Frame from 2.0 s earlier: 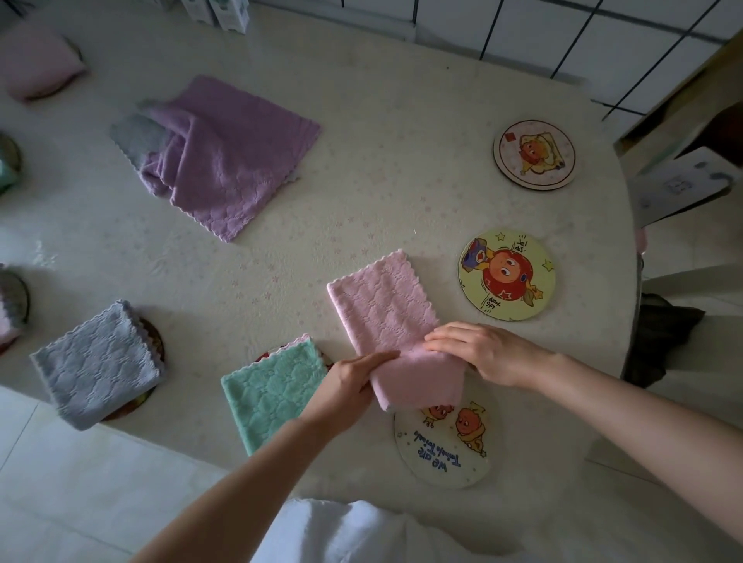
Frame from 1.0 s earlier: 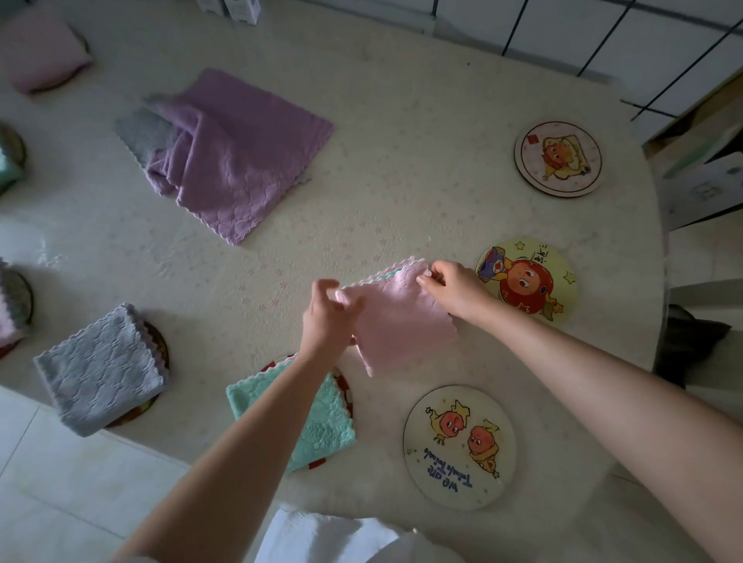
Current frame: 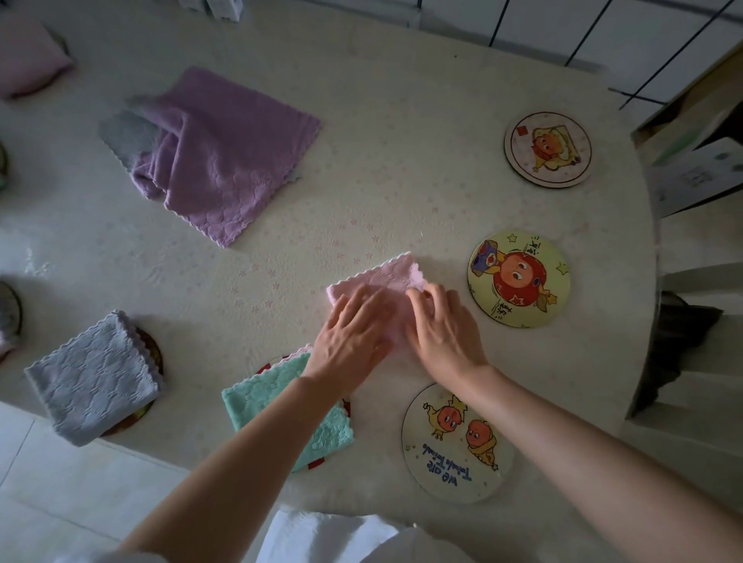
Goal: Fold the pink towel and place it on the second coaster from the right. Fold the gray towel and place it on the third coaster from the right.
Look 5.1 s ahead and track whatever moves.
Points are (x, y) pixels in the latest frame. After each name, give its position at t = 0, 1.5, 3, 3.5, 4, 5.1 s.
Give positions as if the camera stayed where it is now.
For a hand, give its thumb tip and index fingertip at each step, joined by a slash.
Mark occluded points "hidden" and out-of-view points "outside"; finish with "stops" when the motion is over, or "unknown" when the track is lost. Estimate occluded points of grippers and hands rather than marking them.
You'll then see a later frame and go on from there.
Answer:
pink towel with green underside: (389, 302) (448, 408) (458, 437) stops
gray towel with purple underside: (229, 153) (229, 153) (229, 153) (228, 150) (216, 126) (314, 30)
left hand: (388, 343)/(390, 302) (404, 405)/(397, 396) (179, 257)/(199, 240) (169, 227)/(198, 213) (186, 178)/(189, 168) outside
right hand: (411, 324)/(416, 296) (521, 439)/(520, 435) (277, 272)/(276, 266) (230, 260)/(221, 239) (183, 153)/(190, 158) outside

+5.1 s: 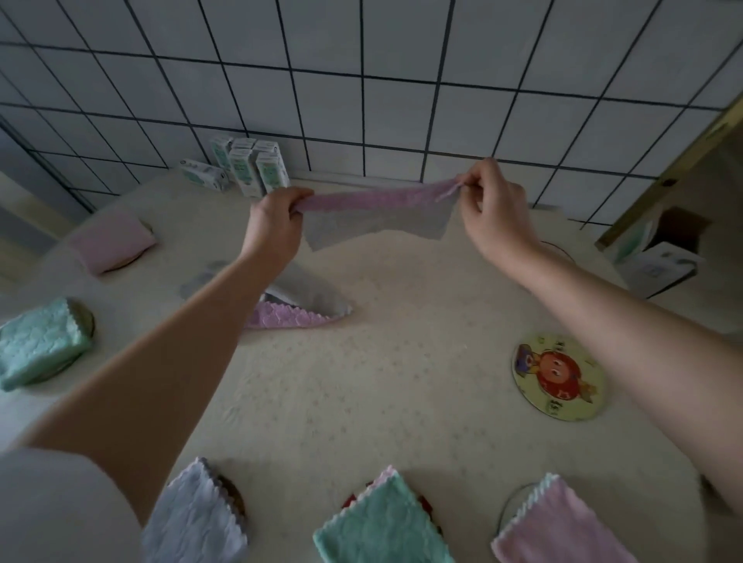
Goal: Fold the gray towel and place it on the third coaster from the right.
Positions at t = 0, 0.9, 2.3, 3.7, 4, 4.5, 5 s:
gray towel with purple underside: (377, 215) (473, 407) (449, 374) (452, 375) (453, 364) (452, 378) (476, 430)
left hand: (292, 205)/(308, 190) (397, 488)/(414, 467) (377, 361)/(376, 367) (448, 465)/(417, 423) (435, 435)/(407, 396) (481, 453)/(473, 403) (477, 492)/(489, 455)
right hand: (469, 185)/(468, 188) (599, 469)/(586, 460) (506, 326)/(514, 337) (548, 416)/(525, 398) (546, 407)/(526, 401) (513, 448)/(497, 432) (537, 427)/(489, 422)

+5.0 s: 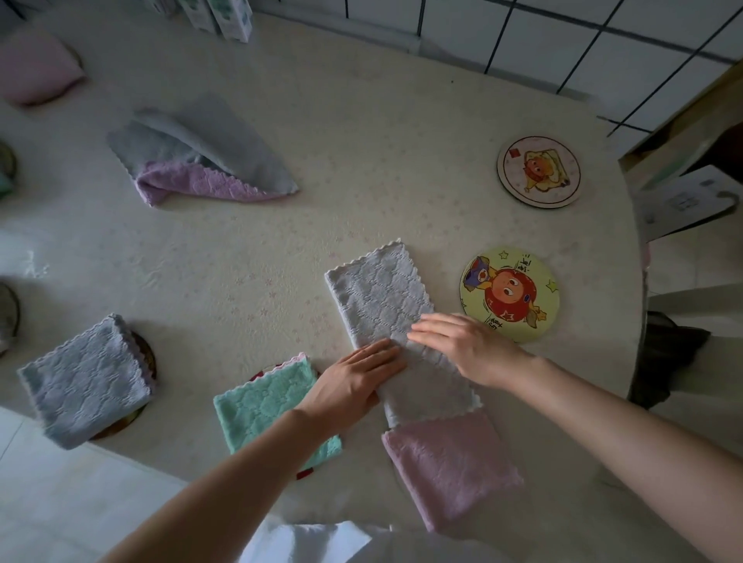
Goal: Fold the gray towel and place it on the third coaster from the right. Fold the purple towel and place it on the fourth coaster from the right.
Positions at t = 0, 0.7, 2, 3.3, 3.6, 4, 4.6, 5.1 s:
gray towel with purple underside: (401, 333) (380, 293) (384, 295) (499, 286) (502, 293) (505, 295) (517, 286) (517, 286)
left hand: (380, 388)/(403, 357) (358, 302)/(361, 313) (354, 305)/(351, 273) (465, 265)/(461, 257) (455, 274)/(458, 264) (426, 262)/(433, 259) (247, 213)/(258, 197) (269, 209)/(272, 207)
right hand: (462, 340)/(411, 327) (410, 281)/(437, 285) (415, 306)/(431, 286) (558, 290)/(565, 295) (560, 299)/(566, 303) (563, 284)/(569, 271) (370, 217)/(366, 208) (299, 211)/(291, 190)

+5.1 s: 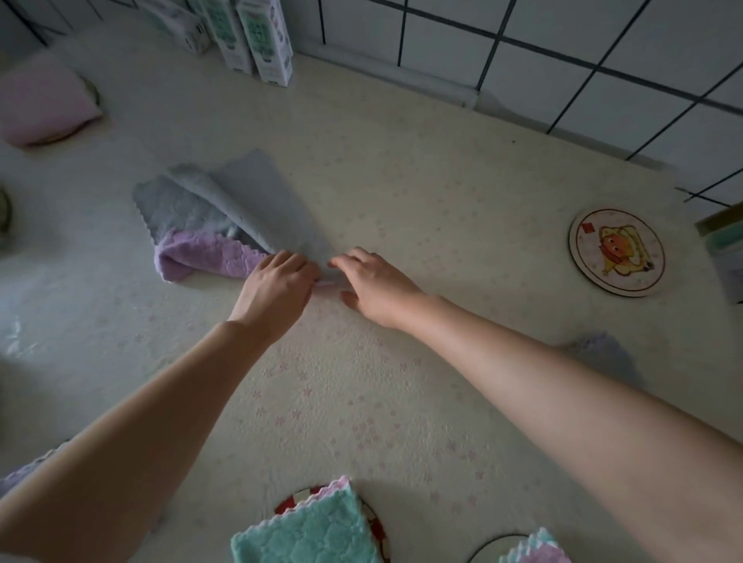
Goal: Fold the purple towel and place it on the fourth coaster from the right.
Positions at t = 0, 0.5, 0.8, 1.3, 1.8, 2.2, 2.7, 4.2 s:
purple towel with gray underside: (230, 221) (320, 284) (408, 324) (430, 231) (396, 352) (390, 390) (385, 348) (384, 341)
left hand: (308, 285)/(311, 282) (322, 353)/(318, 351) (302, 363)/(297, 369) (305, 221)/(303, 211) (281, 430)/(308, 401) (276, 490)/(301, 463) (293, 334)/(295, 336) (399, 422)/(391, 368)
right hand: (344, 290)/(334, 263) (437, 332)/(440, 332) (548, 349)/(551, 359) (669, 237)/(665, 244) (525, 438)/(512, 410) (532, 493)/(520, 487) (497, 320)/(489, 316) (441, 411)/(423, 368)

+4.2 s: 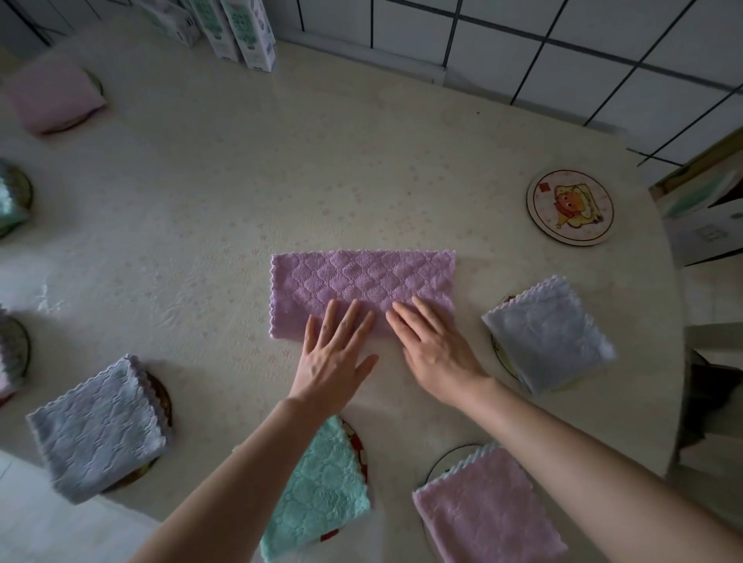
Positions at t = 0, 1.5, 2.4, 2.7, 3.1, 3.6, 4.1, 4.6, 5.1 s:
purple towel with gray underside: (362, 293) (372, 306) (386, 342) (376, 315) (376, 314) (374, 310) (377, 311) (375, 314) (396, 314)
left hand: (373, 355)/(367, 312) (393, 371)/(397, 325) (357, 370)/(368, 369) (351, 314)/(357, 332) (347, 309)/(357, 330) (339, 300)/(346, 323) (348, 306)/(344, 284) (339, 303)/(330, 285) (358, 308)/(353, 300)
right hand: (411, 347)/(395, 311) (410, 363)/(393, 346) (437, 368)/(415, 334) (401, 305)/(430, 313) (391, 277)/(420, 291) (392, 260)/(400, 263) (393, 271)/(407, 252) (423, 326)/(438, 324) (445, 332)/(451, 334)

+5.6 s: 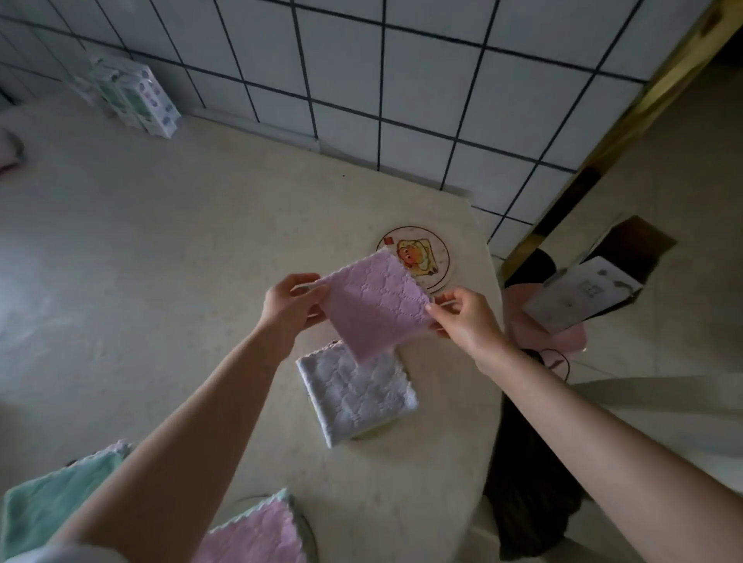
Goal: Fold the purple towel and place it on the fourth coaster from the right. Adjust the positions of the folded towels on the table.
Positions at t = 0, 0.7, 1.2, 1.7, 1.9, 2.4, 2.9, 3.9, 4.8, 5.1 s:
pink towel with green underside: (255, 536) (255, 536) (255, 536) (255, 536) (255, 536) (255, 536) (255, 536) (255, 536) (255, 536) outside
purple towel with gray underside: (374, 304) (417, 257) (415, 258) stops
left hand: (327, 289)/(322, 281) (371, 237)/(371, 232) (376, 242)/(373, 241) (370, 267)/(365, 269) (368, 267)/(362, 269) (328, 329)/(328, 319) (309, 363)/(312, 357) (309, 416)/(308, 405) (183, 537)/(188, 522) outside
right hand: (427, 307)/(434, 307) (457, 259)/(465, 266) (461, 260)/(461, 262) (454, 244)/(454, 242) (456, 242)/(454, 240) (458, 301)/(457, 294) (407, 389)/(415, 383) (409, 359)/(411, 356) (324, 530)/(333, 517) (308, 546)/(320, 554)

